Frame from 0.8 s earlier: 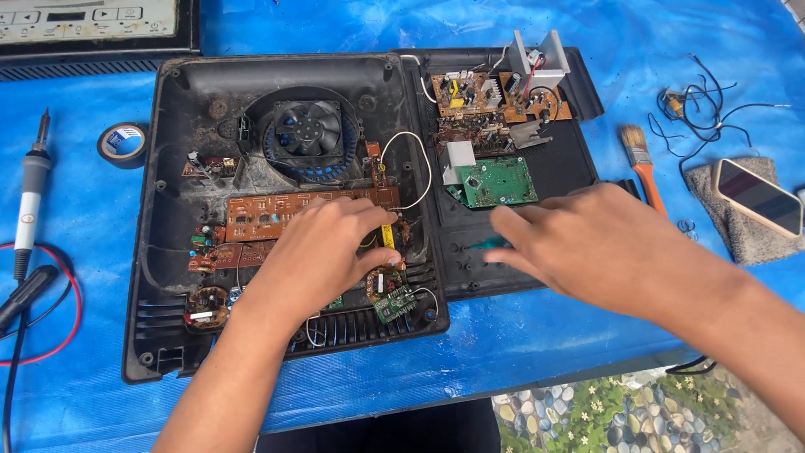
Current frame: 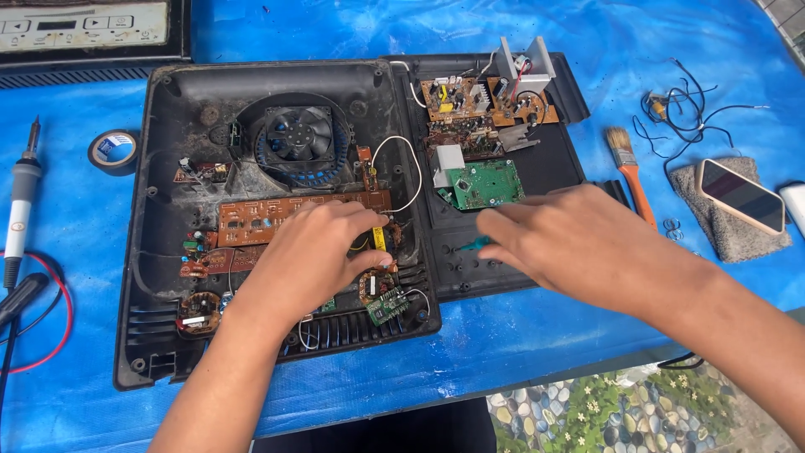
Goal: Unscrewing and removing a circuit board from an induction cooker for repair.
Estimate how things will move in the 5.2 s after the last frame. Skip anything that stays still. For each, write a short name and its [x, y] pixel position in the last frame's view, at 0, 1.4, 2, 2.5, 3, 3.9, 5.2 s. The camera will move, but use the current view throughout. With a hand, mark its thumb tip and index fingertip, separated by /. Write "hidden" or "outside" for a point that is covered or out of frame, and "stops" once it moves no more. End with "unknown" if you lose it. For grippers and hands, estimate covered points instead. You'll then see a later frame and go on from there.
teal screwdriver: [488, 242] [529, 231] [531, 220] [527, 223] [529, 220] [535, 242] [536, 238]
right hand: [519, 248]/[505, 237] [509, 217]/[548, 219] [517, 197]/[553, 211] [517, 195]/[556, 211] [514, 200]/[555, 205] [562, 264]/[535, 231] [536, 258]/[545, 222]

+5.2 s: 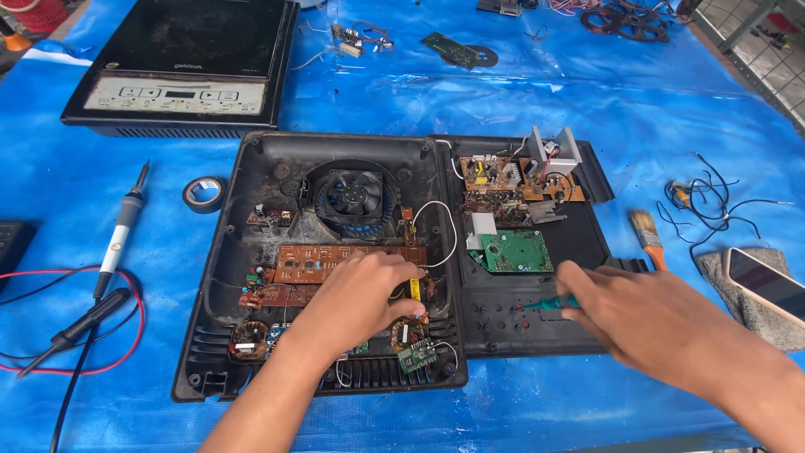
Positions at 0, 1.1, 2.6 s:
teal screwdriver: [561, 302] [560, 303] [500, 141]
right hand: [560, 320]/[570, 288] [548, 318]/[561, 300] [519, 122]/[522, 119]

